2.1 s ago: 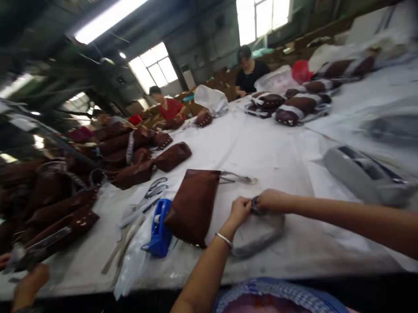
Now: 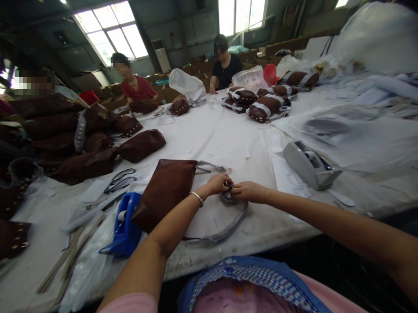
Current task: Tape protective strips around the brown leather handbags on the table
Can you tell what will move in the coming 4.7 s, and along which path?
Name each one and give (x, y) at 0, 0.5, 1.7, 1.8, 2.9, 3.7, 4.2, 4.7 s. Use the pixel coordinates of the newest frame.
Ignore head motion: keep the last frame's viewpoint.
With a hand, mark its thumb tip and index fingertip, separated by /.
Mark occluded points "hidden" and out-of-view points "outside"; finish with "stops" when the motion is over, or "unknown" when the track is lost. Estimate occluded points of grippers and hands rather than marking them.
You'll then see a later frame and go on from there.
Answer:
brown leather handbag with wrapped strap: (166, 193) (166, 196) (168, 196) (169, 195) (170, 196) (171, 196) stops
left hand: (228, 188)/(233, 186) (224, 192)/(224, 189) (222, 195)/(222, 195) (218, 190)/(220, 191) (230, 223)/(237, 218) (232, 221)/(236, 218) (232, 219)/(240, 217) (234, 213)/(235, 214)
right hand: (236, 196)/(234, 200) (244, 190)/(229, 195) (226, 194)/(226, 195) (224, 197)/(225, 199) (231, 214)/(234, 218) (244, 208)/(234, 208) (247, 213)/(239, 222) (252, 201)/(241, 198)

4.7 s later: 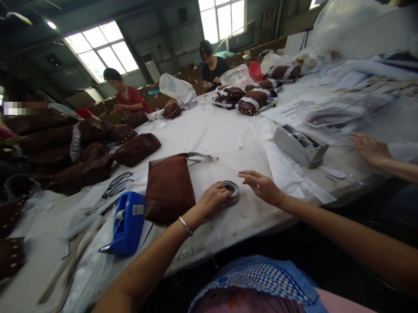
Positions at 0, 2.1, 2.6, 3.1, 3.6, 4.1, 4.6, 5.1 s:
brown leather handbag with wrapped strap: (170, 189) (191, 185) (187, 192) (221, 188) (210, 195) (213, 196) (208, 198) (210, 200)
left hand: (231, 197)/(232, 199) (218, 155)/(217, 157) (191, 156)/(191, 152) (182, 176)/(184, 166) (185, 194)/(188, 176) (189, 203)/(186, 177) (177, 205)/(166, 172) (182, 205)/(173, 173)
right hand: (246, 183)/(236, 181) (229, 182)/(220, 186) (210, 181)/(201, 182) (211, 190)/(202, 183) (210, 195)/(196, 192) (205, 202)/(189, 199) (208, 206)/(193, 195) (198, 188)/(192, 164)

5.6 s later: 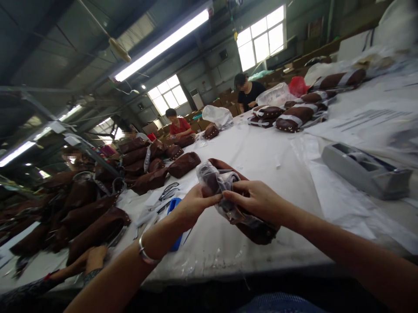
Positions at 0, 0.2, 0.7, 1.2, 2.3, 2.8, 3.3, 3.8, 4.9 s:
brown leather handbag with wrapped strap: (240, 204) (243, 200) (238, 198) (237, 199) (223, 178) (210, 181) (199, 184) (208, 170) (249, 183)
protective paper strip: hidden hidden hidden hidden hidden hidden hidden (235, 204) (264, 172)
left hand: (226, 193)/(229, 182) (233, 179)/(233, 174) (234, 164)/(228, 145) (221, 165)/(224, 171) (210, 162)/(213, 163) unknown
right hand: (224, 191)/(233, 200) (224, 176)/(237, 186) (233, 164)/(229, 161) (219, 166)/(216, 164) (307, 183)/(303, 179) (191, 248)/(181, 252) (186, 224)/(187, 230) (238, 210)/(242, 221) (254, 163)/(245, 164)

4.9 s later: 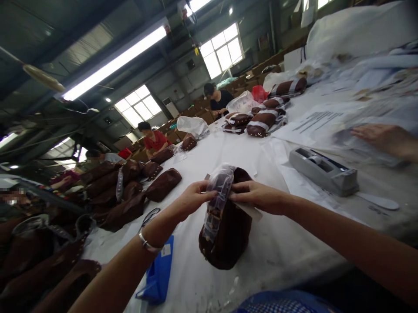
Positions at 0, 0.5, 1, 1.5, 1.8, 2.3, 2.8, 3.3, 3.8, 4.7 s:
brown leather handbag with wrapped strap: (227, 221) (220, 225) (220, 227) (217, 227) (218, 228) (217, 232) (215, 234) (216, 229) (217, 226) (213, 224)
protective paper strip: (240, 204) (230, 201) (226, 200) (224, 202) (224, 201) (218, 202) (214, 203) (218, 211) (216, 207) (206, 197)
left hand: (224, 194)/(225, 191) (219, 199)/(223, 197) (218, 201)/(210, 187) (217, 203)/(215, 189) (217, 202)/(215, 190) (217, 204)/(218, 198) (212, 206)/(219, 205) (211, 214)/(212, 192) (214, 213)/(209, 192) (207, 196)/(198, 181)
right hand: (229, 197)/(220, 194) (226, 201)/(221, 199) (220, 197)/(221, 196) (221, 200)/(224, 202) (226, 191)/(223, 198) (222, 204)/(222, 197) (216, 205)/(221, 200) (213, 209)/(220, 204) (216, 210)/(217, 206) (257, 186)/(256, 185)

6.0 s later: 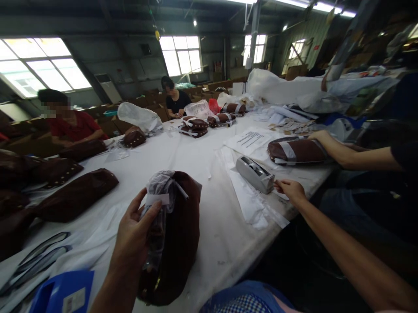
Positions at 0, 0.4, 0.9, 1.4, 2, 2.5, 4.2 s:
brown leather handbag with wrapped strap: (171, 237) (173, 241) (165, 250) (164, 255) (166, 255) (170, 256) (177, 235)
protective paper strip: (157, 200) (165, 201) (160, 209) (163, 214) (166, 217) (170, 220) hidden
piece of clear tape: hidden (191, 216) (168, 208) (170, 213) (171, 218) hidden hidden
left hand: (165, 200)/(151, 186) (168, 202)/(156, 187) (162, 212)/(151, 193) (163, 220)/(157, 199) (166, 221)/(164, 200) (179, 222)/(174, 200) unknown

